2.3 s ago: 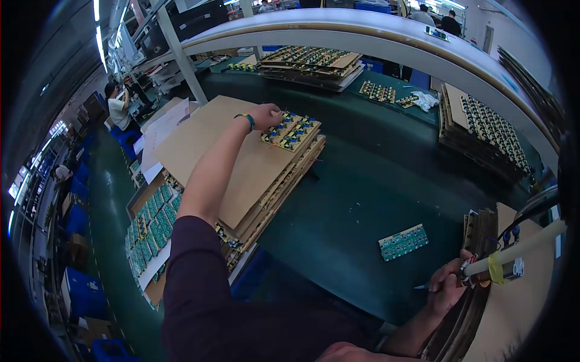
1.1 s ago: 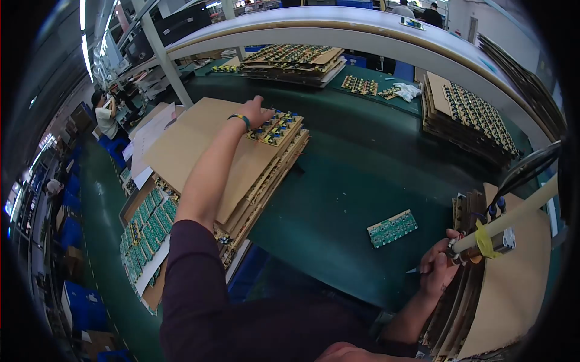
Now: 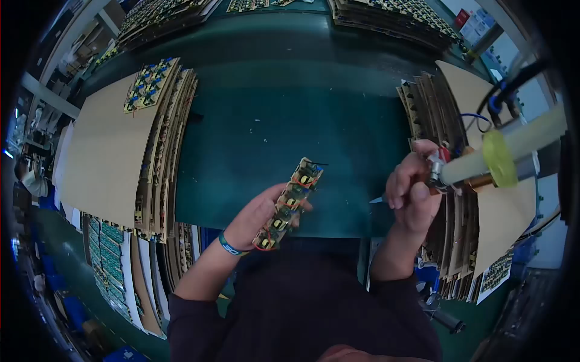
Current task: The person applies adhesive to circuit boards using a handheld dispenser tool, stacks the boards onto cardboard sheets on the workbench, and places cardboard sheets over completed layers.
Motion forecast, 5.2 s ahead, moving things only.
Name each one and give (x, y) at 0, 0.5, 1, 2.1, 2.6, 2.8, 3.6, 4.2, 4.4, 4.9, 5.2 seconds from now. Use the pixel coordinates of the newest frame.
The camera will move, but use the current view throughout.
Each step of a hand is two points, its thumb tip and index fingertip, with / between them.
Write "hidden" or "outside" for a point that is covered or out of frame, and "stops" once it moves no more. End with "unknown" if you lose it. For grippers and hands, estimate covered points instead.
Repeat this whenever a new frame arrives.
handheld adhesive dispenser with blue nozzle: (437, 176) (415, 211) (385, 210) (391, 217) (373, 224) (379, 223) (366, 228) (359, 228) (356, 227) (337, 231) (337, 233)
circuit board with blue and yellow components: (289, 205) (277, 205) (289, 211) (298, 219) (307, 223) (308, 223) (314, 225) (316, 227) stops
left hand: (276, 198)/(304, 187) (282, 227)/(279, 178) (296, 231)/(289, 183) (306, 240)/(296, 193) (315, 244)/(308, 199) (316, 245)/(310, 200) (323, 246)/(318, 204) (326, 248)/(321, 206) (327, 248)/(321, 204) (326, 250)/(326, 205) (328, 252)/(328, 209)
right hand: (422, 188)/(416, 137) (412, 223)/(407, 156) (390, 230)/(377, 147) (391, 231)/(386, 141) (376, 247)/(370, 156) (381, 242)/(370, 157) (371, 247)/(362, 154) (364, 253)/(359, 153) (362, 254)/(357, 152) (344, 260)/(342, 155) (346, 265)/(342, 164)

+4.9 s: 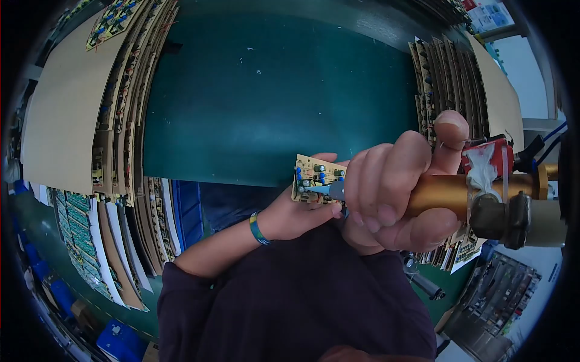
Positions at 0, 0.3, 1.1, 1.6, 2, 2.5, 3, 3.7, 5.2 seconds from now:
handheld adhesive dispenser with blue nozzle: (444, 197) (443, 200) (449, 188) (444, 192) (446, 198) (454, 188) (450, 183) (452, 181) (461, 168)
left hand: (336, 208)/(340, 154) (338, 211)/(340, 159) (337, 208)/(335, 158) (338, 210)/(338, 160) (337, 211)/(335, 161) (331, 206)/(329, 155) (329, 205)/(328, 156) unknown
right hand: (454, 239)/(448, 89) (453, 246)/(448, 101) (466, 216)/(442, 89) (456, 226)/(439, 99) (454, 225)/(439, 100) (467, 214)/(449, 95) (461, 214)/(445, 108) (460, 211)/(442, 113) (473, 184)/(455, 101)

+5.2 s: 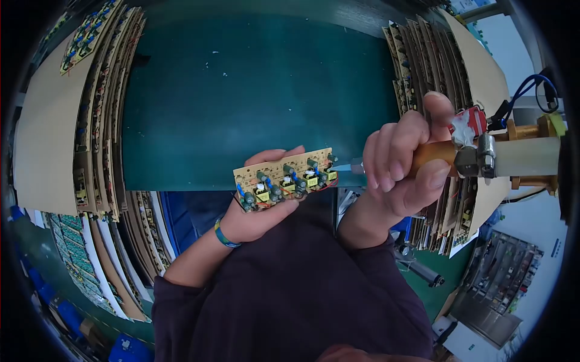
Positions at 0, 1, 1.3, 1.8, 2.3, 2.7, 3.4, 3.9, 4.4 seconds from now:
handheld adhesive dispenser with blue nozzle: (437, 158) (445, 151) (449, 156) (443, 164) (443, 165) (445, 167) (430, 177) (430, 176) (425, 188)
circuit board with blue and yellow components: (286, 180) (281, 174) (279, 167) (280, 168) (280, 168) (281, 169) (286, 171) (287, 172) (294, 174)
left hand: (295, 204)/(285, 151) (289, 197)/(277, 144) (284, 186)/(271, 140) (282, 182)/(273, 141) unknown
right hand: (452, 176)/(425, 81) (464, 168)/(433, 72) (468, 174)/(435, 70) (458, 183)/(427, 86) (455, 188)/(427, 94) (457, 190)/(428, 78) (441, 210)/(418, 111) (442, 206)/(417, 97) (438, 225)/(413, 97)

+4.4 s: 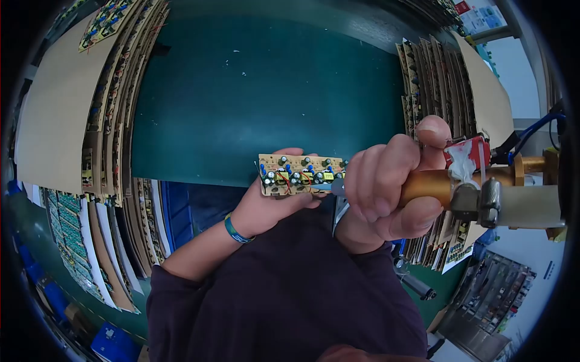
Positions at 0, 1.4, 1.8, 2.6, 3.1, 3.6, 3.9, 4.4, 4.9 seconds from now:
handheld adhesive dispenser with blue nozzle: (431, 186) hidden hidden (463, 136) (461, 126) (466, 130) (464, 125) (468, 113) (463, 110)
circuit board with blue and yellow components: (304, 176) (308, 179) (311, 180) (293, 174) (243, 133) (160, 113) (45, 87) (82, 38) (91, 34)
left hand: (308, 197)/(301, 151) (320, 205)/(309, 160) (321, 206)/(313, 160) (289, 197)/(287, 150) (238, 160)/(240, 125) (137, 150)/(141, 103) unknown

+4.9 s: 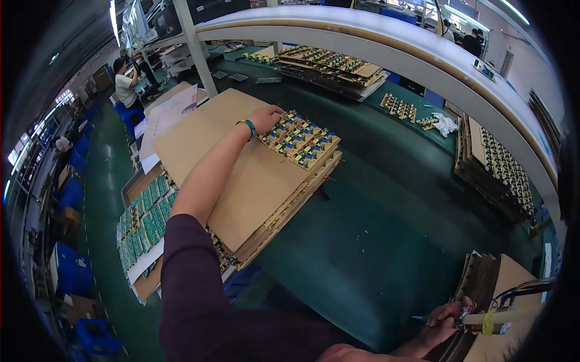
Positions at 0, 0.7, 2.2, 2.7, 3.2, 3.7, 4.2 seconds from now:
circuit board with blue and yellow components: (279, 129) (282, 131) (288, 139) stops
left hand: (278, 115)/(283, 114) (280, 129)/(274, 114) (381, 251)/(403, 258) (393, 258)/(409, 265) (420, 297)/(432, 308) (428, 301)/(429, 300) (426, 284)/(424, 279)
right hand: (450, 322)/(468, 294) (449, 320)/(464, 296) (365, 328)/(370, 289) (358, 323)/(362, 293) (374, 361)/(374, 306) (386, 337)/(377, 295) (404, 306)/(389, 281)

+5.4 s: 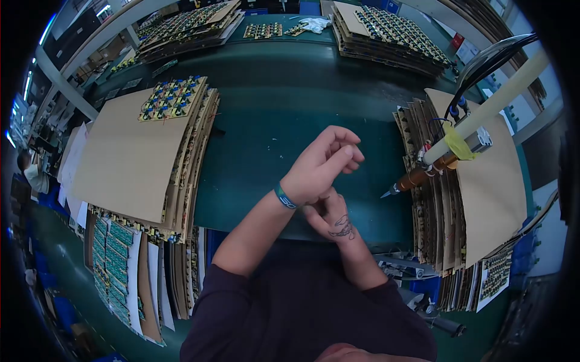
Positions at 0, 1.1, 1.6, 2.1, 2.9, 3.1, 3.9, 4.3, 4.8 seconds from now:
left hand: (351, 150)/(357, 144) (358, 207)/(361, 198) (349, 147)/(353, 144) (359, 163)/(365, 164) (348, 170)/(350, 161) (345, 174)/(346, 164) (345, 234)/(352, 223) (337, 229)/(354, 213) (333, 324)/(357, 319)
right hand: (305, 210)/(312, 199) (351, 195)/(352, 182) (313, 208)/(321, 200) (319, 232)/(323, 215) (315, 215)/(321, 205) (321, 211)/(326, 199) (306, 251)/(290, 212) (366, 244)/(369, 213) (432, 209)/(450, 184)

